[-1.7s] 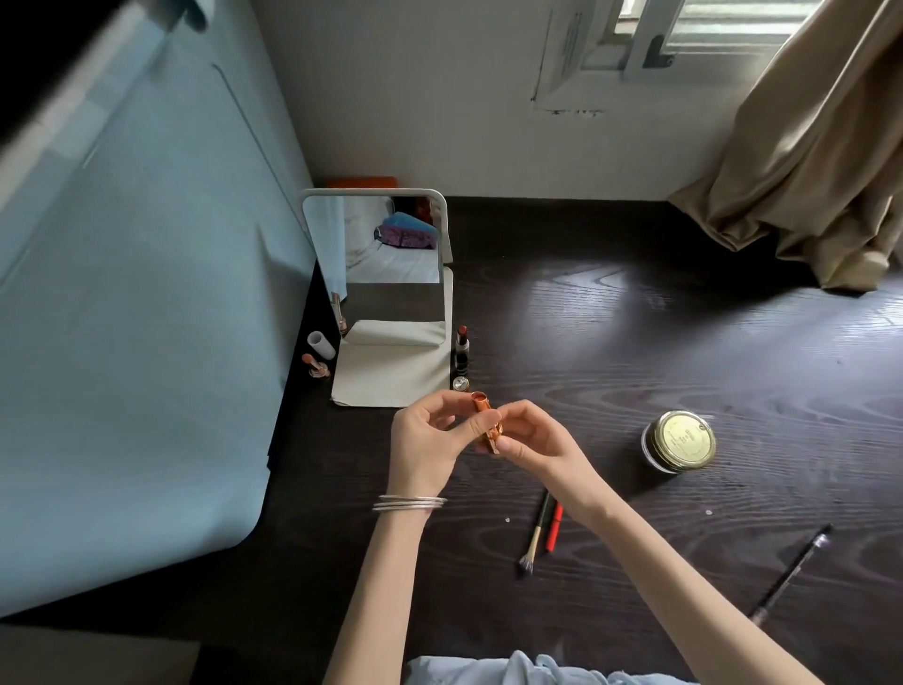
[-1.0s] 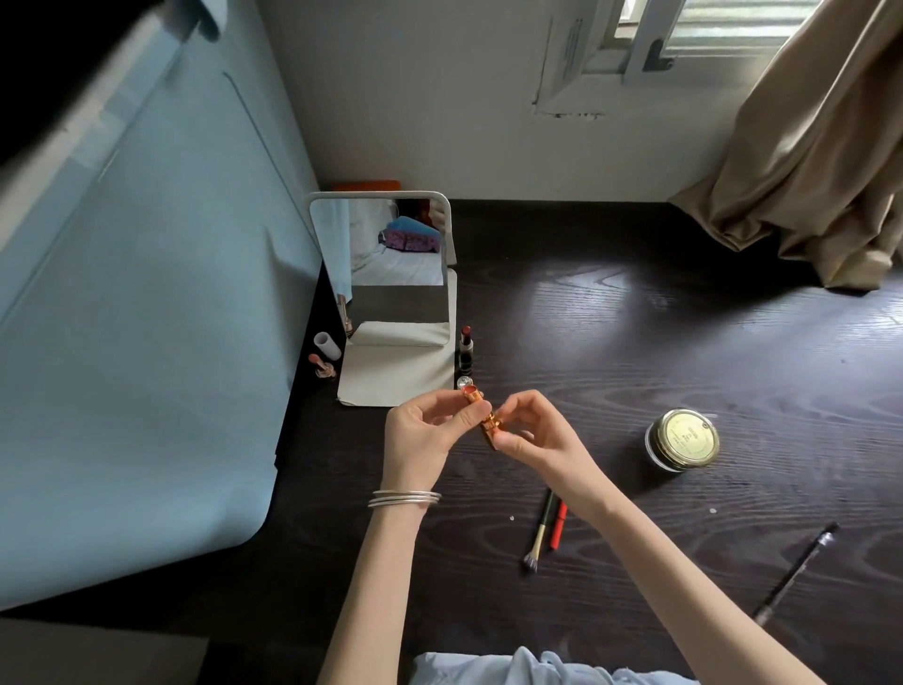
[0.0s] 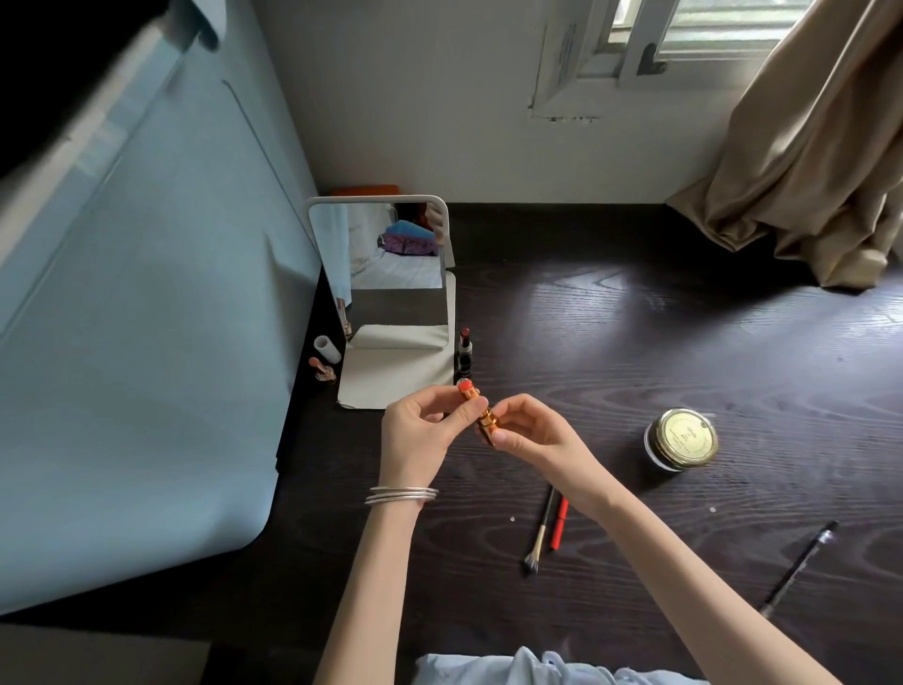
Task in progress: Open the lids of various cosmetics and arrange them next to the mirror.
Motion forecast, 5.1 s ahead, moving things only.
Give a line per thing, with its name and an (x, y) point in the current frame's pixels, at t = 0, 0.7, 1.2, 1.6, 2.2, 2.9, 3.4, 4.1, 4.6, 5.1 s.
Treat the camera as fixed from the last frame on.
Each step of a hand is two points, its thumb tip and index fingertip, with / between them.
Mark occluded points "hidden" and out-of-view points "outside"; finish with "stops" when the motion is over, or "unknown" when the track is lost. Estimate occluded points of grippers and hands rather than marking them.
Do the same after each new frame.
orange-gold lipstick: (478, 408) (390, 408) (315, 394) stops
round gold compact: (686, 436) (686, 436) (686, 436) (686, 436) (686, 436) (682, 435) (590, 408) (471, 423) (475, 422) (480, 426)
left hand: (488, 397)/(482, 392) (407, 424)/(397, 405) (329, 398)/(318, 397) (330, 401)/(320, 399) (467, 430)/(453, 419) (649, 452)/(645, 429) (580, 432)/(562, 394) (481, 421)/(488, 378) (486, 429)/(487, 384) (498, 436)/(492, 391)
right hand: (490, 435)/(488, 421) (410, 423)/(401, 404) (400, 409)/(397, 371) (411, 417)/(408, 381) (501, 430)/(502, 391) (656, 457)/(667, 410) (563, 425)/(569, 383) (463, 384)/(445, 378) (485, 416)/(463, 396) (484, 426)/(469, 405)

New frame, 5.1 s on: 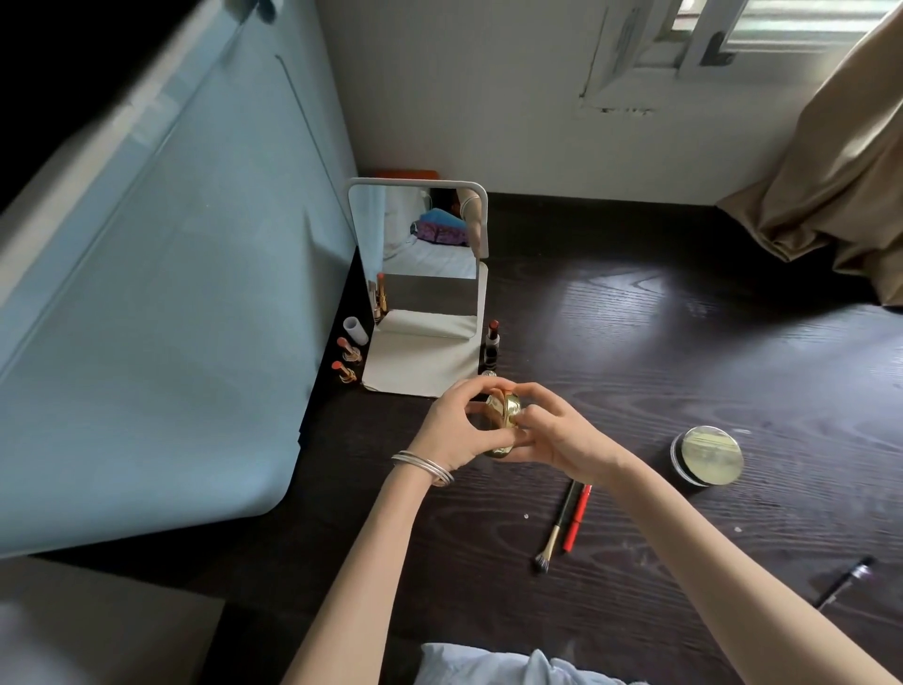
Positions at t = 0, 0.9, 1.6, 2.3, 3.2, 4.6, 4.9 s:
round gold compact: (502, 419) (499, 408) (485, 431) (490, 419) (482, 430) (483, 438) (486, 436)
left hand: (520, 432)/(518, 386) (498, 414)/(492, 367) (501, 429)/(489, 407) (500, 437)/(499, 384) (485, 449)/(485, 396) (497, 462)/(500, 408) (503, 463)/(503, 408)
right hand: (507, 420)/(493, 398) (501, 415)/(495, 382) (475, 445)/(491, 400) (492, 447)/(489, 389) (480, 455)/(479, 400) (482, 448)/(476, 423) (488, 449)/(482, 421)

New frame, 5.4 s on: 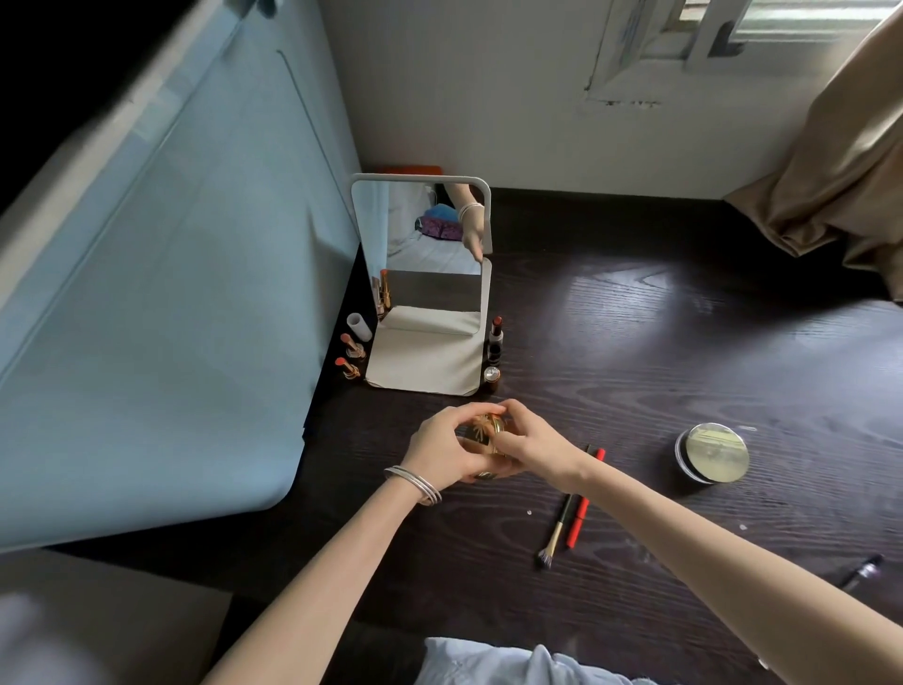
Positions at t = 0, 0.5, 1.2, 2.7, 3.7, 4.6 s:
round gold compact: (487, 435) (490, 440) (496, 426) (489, 429) (488, 418) (475, 410)
left hand: (505, 459)/(508, 404) (509, 466)/(515, 414) (500, 451)/(519, 395) (503, 446)/(501, 412) (494, 442)/(498, 403) (489, 438)/(472, 370)
right hand: (492, 439)/(484, 420) (494, 449)/(487, 423) (499, 435)/(492, 412) (484, 439)/(487, 416) (478, 425)/(481, 403) (490, 418)/(478, 397)

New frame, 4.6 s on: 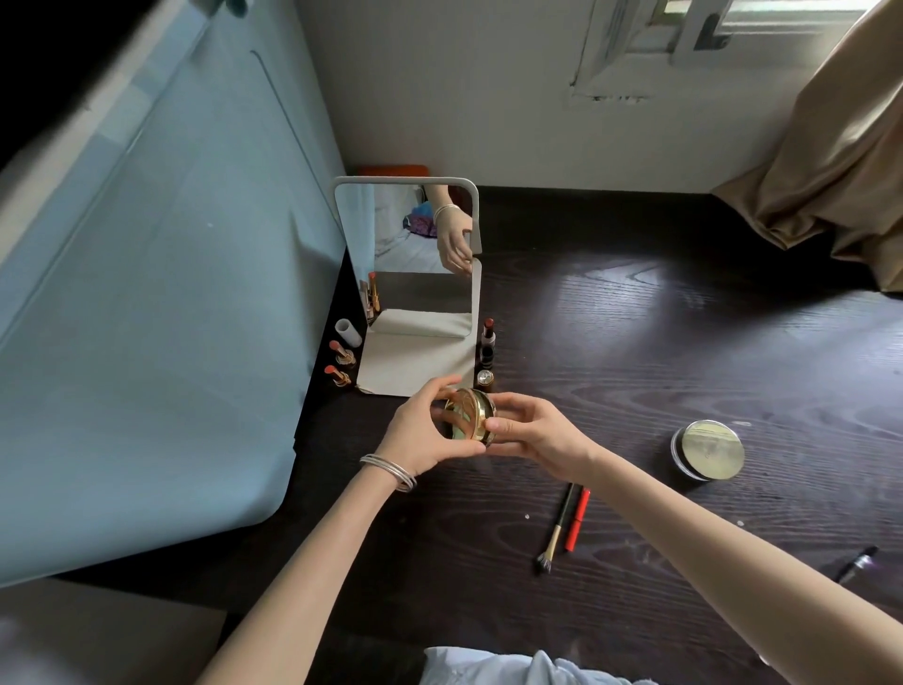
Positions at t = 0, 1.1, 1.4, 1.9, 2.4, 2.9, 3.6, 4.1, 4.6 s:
round gold compact: (468, 417) (477, 431) (487, 428) (483, 436) (380, 441) (357, 439) (353, 426) stops
left hand: (484, 445)/(464, 375) (457, 429)/(455, 401) (463, 422)/(465, 397) (454, 432)/(457, 406) (352, 431)/(346, 410) (308, 436)/(314, 410) (303, 424)/(310, 410) (317, 431)/(316, 405) (487, 435)/(492, 397)
right hand: (484, 424)/(472, 403) (494, 466)/(485, 432) (502, 469)/(491, 425) (497, 472)/(485, 428) (393, 478)/(391, 435) (368, 476)/(369, 430) (385, 452)/(369, 416) (384, 449)/(371, 405) (516, 453)/(520, 402)

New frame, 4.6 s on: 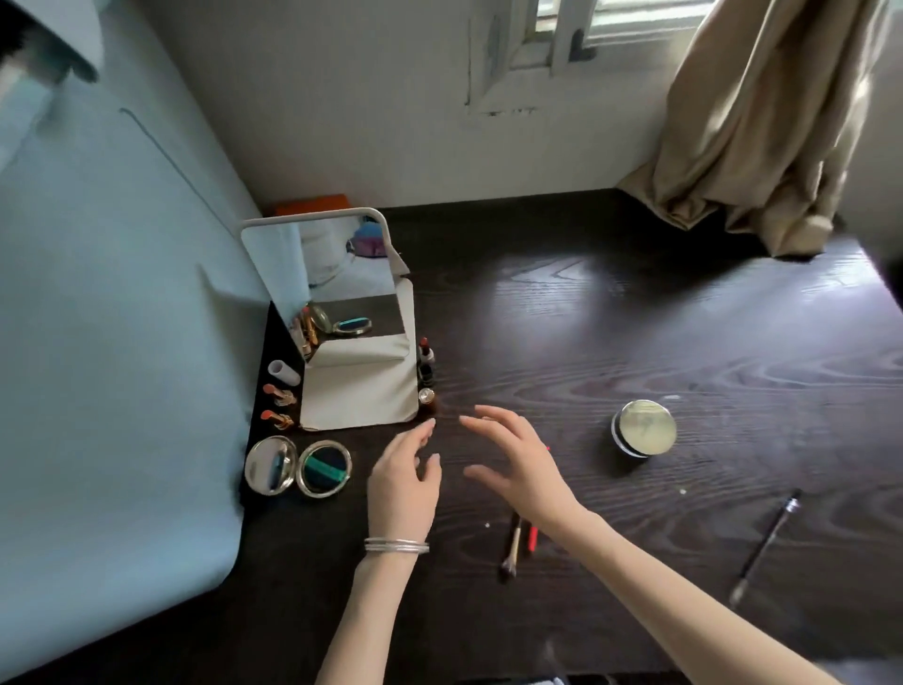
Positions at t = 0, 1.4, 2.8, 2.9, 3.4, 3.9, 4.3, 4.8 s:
clear powder jar: (639, 434) (518, 441) (436, 457) (432, 460) (434, 457) (431, 453) (438, 456) (428, 449)
shiny round jar lid: (648, 427) (535, 437) (450, 456) (449, 458) (452, 458) (433, 447) (432, 447) (425, 442)
left hand: (434, 454)/(433, 415) (532, 467)/(499, 408) (460, 483)/(438, 415) (459, 487)/(431, 418) (461, 490)/(431, 419) (454, 487)/(416, 426) (460, 491)/(422, 430) (444, 484)/(416, 436)
right hand: (464, 467)/(461, 416) (513, 454)/(504, 412) (443, 478)/(435, 435) (440, 480)/(428, 434) (443, 494)/(437, 431) (446, 479)/(440, 385) (452, 482)/(430, 400) (421, 477)/(427, 391)

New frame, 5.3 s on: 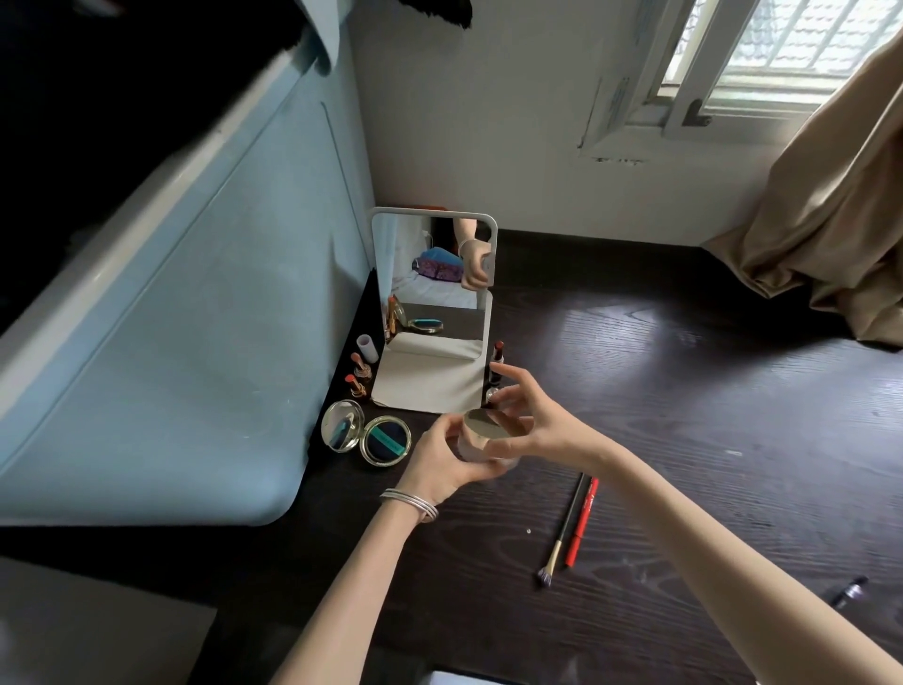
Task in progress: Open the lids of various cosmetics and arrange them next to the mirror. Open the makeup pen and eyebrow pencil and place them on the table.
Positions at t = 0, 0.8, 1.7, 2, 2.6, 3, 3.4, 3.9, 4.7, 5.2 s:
clear powder jar: (483, 443) (475, 437) (458, 444) (462, 452) (456, 445) (452, 446) stops
shiny round jar lid: (494, 425) (514, 420) (510, 436) (512, 441) (507, 445) (501, 448) (502, 446) (496, 446) stops
left hand: (508, 465)/(476, 422) (489, 474)/(467, 416) (476, 478)/(449, 421) (477, 479)/(447, 428) (468, 474)/(453, 406) (462, 470)/(450, 409) (463, 464)/(452, 407) (454, 463)/(446, 404) (465, 471)/(455, 407) (550, 501)/(548, 459)
right hand: (484, 450)/(487, 369) (511, 424)/(492, 383) (509, 458)/(514, 414) (513, 469)/(525, 430) (514, 474)/(518, 422) (508, 476)/(509, 421) (505, 473)/(507, 415) (495, 473)/(505, 416) (492, 474)/(505, 414) (591, 481)/(588, 463)

